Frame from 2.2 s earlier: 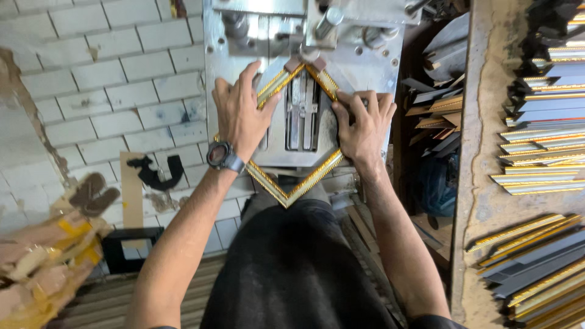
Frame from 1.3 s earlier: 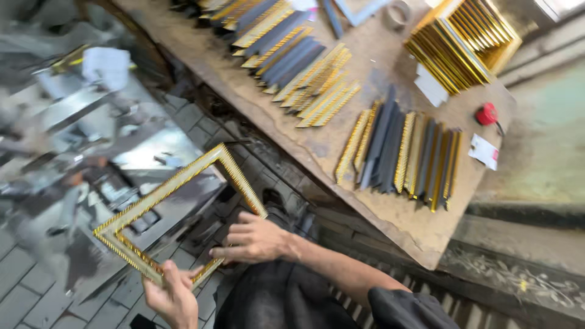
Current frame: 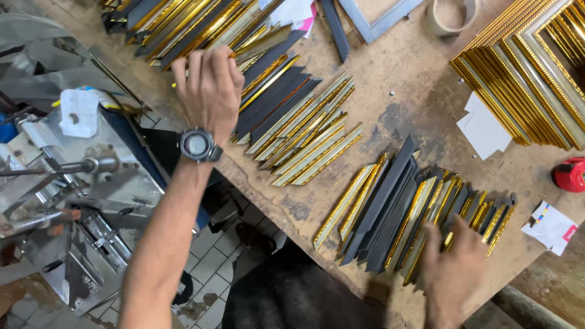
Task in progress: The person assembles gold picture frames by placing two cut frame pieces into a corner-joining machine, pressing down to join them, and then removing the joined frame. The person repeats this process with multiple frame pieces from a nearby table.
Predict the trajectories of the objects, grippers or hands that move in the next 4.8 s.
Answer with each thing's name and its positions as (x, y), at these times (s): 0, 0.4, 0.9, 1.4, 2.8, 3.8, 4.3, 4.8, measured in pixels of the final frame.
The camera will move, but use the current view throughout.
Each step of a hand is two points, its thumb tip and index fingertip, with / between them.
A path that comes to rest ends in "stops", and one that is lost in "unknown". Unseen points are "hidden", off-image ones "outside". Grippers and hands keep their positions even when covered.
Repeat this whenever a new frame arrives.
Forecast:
short gold frame piece: (245, 51) (146, 268) (87, 251) (85, 220) (86, 218) (79, 225) stops
long gold frame piece: (460, 224) (429, 224) (141, 217) (126, 183) (126, 188) (130, 192) stops
short gold frame piece: hidden hidden hidden hidden hidden hidden (310, 76) (199, 100)
long gold frame piece: hidden hidden hidden hidden hidden hidden (492, 213) (373, 171)
left hand: (227, 57)/(225, 52) (163, 265)/(150, 256) (106, 245)/(93, 240) (110, 216)/(94, 212) (114, 212)/(98, 207) (239, 134)/(246, 130) (296, 80)/(296, 73) (199, 137)/(186, 110)
right hand: (427, 222)/(451, 217) (419, 203)/(428, 203) (168, 217)/(158, 214) (151, 182)/(134, 176) (140, 187)/(140, 181) (420, 183)/(437, 179) (498, 219)/(498, 214) (364, 189)/(371, 170)

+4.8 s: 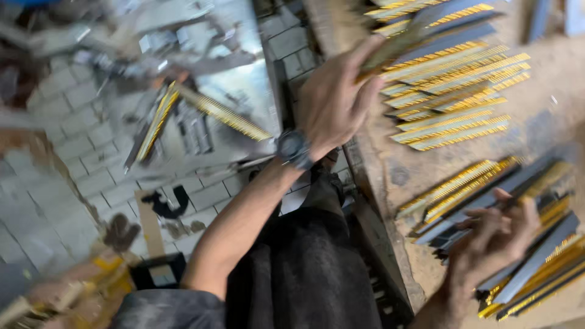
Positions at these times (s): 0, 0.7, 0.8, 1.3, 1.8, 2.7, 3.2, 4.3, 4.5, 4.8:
short gold frame piece: (160, 121) (150, 160) (145, 156) (145, 156) (145, 156) (145, 156) hidden (166, 171) (167, 176) (171, 195)
long gold frame piece: (222, 111) (199, 138) (203, 137) (203, 137) (203, 137) (203, 137) (213, 194) (168, 105) (163, 109) (167, 126)
short gold frame piece: (393, 48) (166, 119) (168, 106) (175, 105) (168, 104) (158, 100) (188, 132) (214, 92) (213, 91) (211, 104)
long gold frame piece: (516, 199) (220, 140) (219, 125) (217, 93) (213, 88) (207, 87) (247, 162) (232, 159) (231, 159) (233, 173)
left hand: (368, 87)/(362, 53) (165, 139)/(159, 131) (172, 126)/(162, 118) (177, 119)/(167, 110) (172, 114)/(164, 107) (188, 116)/(170, 102) (210, 187)/(195, 170) (180, 116)/(173, 106) (179, 114)/(171, 106) (179, 121)/(171, 115)
right hand: (492, 214)/(517, 198) (232, 152)/(221, 138) (231, 140)/(226, 130) (231, 102)/(222, 89) (225, 101)/(225, 91) (220, 102)/(217, 84) (208, 127)/(200, 118) (232, 103)/(228, 92) (228, 101)/(224, 90) (225, 108)/(231, 105)

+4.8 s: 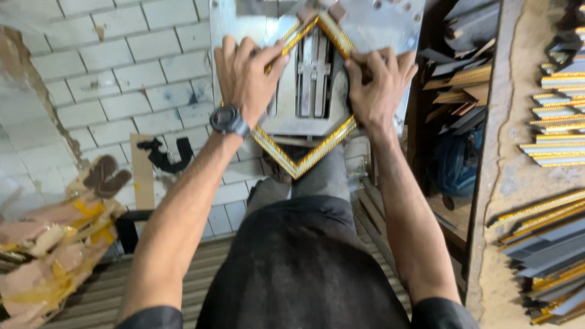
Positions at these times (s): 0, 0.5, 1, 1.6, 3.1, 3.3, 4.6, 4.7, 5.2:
short gold frame piece: (272, 152) (276, 128) (246, 130) (356, 78) (354, 31) (350, 22) outside outside outside
long gold frame piece: (283, 50) (289, 31) (292, 69) (341, 161) (336, 128) (335, 117) hidden hidden hidden
short gold frame piece: (342, 42) (353, 34) (364, 103) (264, 159) (264, 135) (265, 128) hidden hidden hidden
long gold frame piece: (331, 142) (336, 128) (314, 165) (275, 70) (281, 32) (282, 25) hidden hidden hidden
short gold frame piece: hidden hidden hidden hidden hidden hidden (458, 105) (458, 105) (530, 72)
left hand: (289, 48)/(284, 35) (293, 45)/(287, 33) (271, 165)/(277, 157) (310, 77)/(302, 40) (281, 45)/(282, 27) (282, 44)/(283, 27) (510, 149)/(534, 127) (509, 145)/(533, 116) outside
right hand: (350, 54)/(360, 53) (358, 54)/(367, 57) (322, 91)/(319, 65) (339, 140)/(366, 140) (354, 59)/(356, 41) (356, 48)/(358, 29) outside outside outside

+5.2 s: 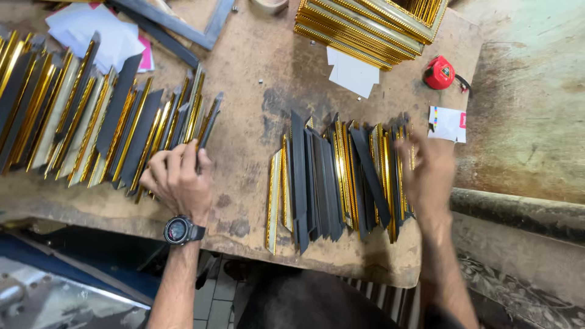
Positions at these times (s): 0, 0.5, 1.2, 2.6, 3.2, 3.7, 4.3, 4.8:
short gold frame piece: (190, 142) (132, 303) (76, 290) (91, 304) outside outside stops
long gold frame piece: (409, 174) (383, 199) (79, 291) (101, 280) outside (89, 312) stops
short gold frame piece: hidden hidden hidden hidden hidden hidden (178, 175) outside
long gold frame piece: hidden hidden hidden hidden hidden (414, 187) (429, 191) outside
left hand: (201, 147)/(192, 140) outside (79, 328)/outside (87, 321)/(71, 323) outside (192, 124)/(160, 102) (182, 180)/(190, 173) outside
right hand: (398, 142)/(409, 129) (379, 215)/(384, 198) (107, 283)/(87, 289) (108, 282)/(108, 276) (135, 324)/(108, 323) (407, 164)/(421, 158) (467, 167)/(442, 156) outside

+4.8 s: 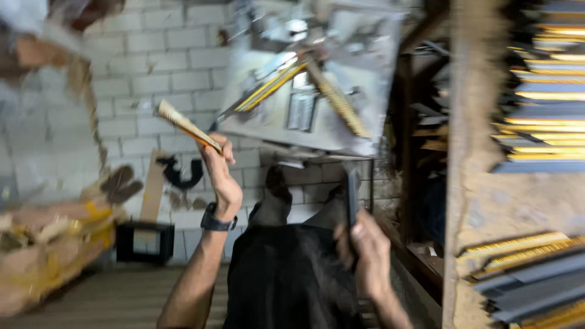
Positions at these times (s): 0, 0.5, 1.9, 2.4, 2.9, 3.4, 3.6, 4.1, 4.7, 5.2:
short gold frame piece: (270, 89) (263, 103) (278, 109) (278, 109) (293, 126) (250, 157) (272, 145) (270, 146) (267, 181) (267, 169)
long gold frame piece: (336, 101) (323, 101) (326, 114) (326, 114) (330, 160) (284, 92) (286, 61) (291, 60) (283, 98) (281, 93)
short gold frame piece: (190, 128) (227, 84) (287, 56) (286, 54) (296, 74) (341, 85) (340, 66) (334, 60) (329, 98) (330, 92)
long gold frame piece: (352, 208) (325, 102) (334, 66) (335, 64) (347, 106) (320, 164) (326, 144) (320, 135) (310, 175) (311, 163)
left hand: (209, 148)/(223, 143) (226, 100)/(222, 86) (283, 66)/(281, 55) (287, 64)/(286, 53) (316, 132)/(320, 118) (255, 112)/(262, 95) (279, 79)/(275, 68) (285, 65)/(286, 52) (279, 104)/(279, 92) (282, 89)/(281, 73)
right hand: (359, 223)/(347, 210) (331, 118)/(324, 93) (337, 81)/(345, 78) (337, 75)/(343, 72) (343, 111)/(339, 80) (351, 122)/(353, 106) (348, 93)/(353, 82) (344, 82)/(346, 69) (335, 117)/(336, 108) (338, 99)/(344, 95)

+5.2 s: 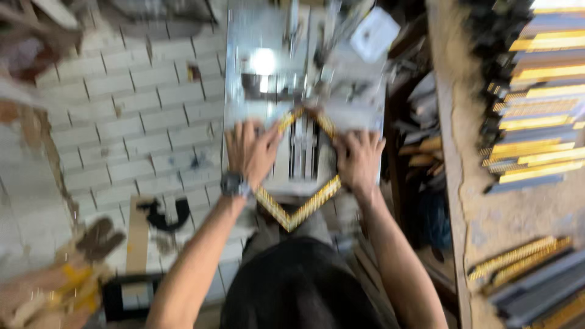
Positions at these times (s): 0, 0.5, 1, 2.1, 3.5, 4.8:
short gold frame piece: (271, 207) (241, 182) (331, 141) (326, 112) (227, 181) hidden
long gold frame piece: (278, 133) (276, 136) (327, 205) (318, 180) (254, 133) hidden
short gold frame piece: (329, 131) (334, 167) (266, 215) (269, 185) (324, 148) hidden
long gold frame piece: (320, 199) (296, 215) (267, 146) (278, 113) (290, 207) hidden
left hand: (282, 131)/(280, 117) (252, 222)/(254, 215) (297, 144)/(292, 111) (281, 117)/(280, 106) (245, 197)/(255, 208) (295, 219)/(282, 208)
right hand: (337, 137)/(342, 132) (290, 148)/(291, 128) (315, 203)/(329, 203) (336, 126)/(332, 114) (303, 197)/(312, 173) unknown

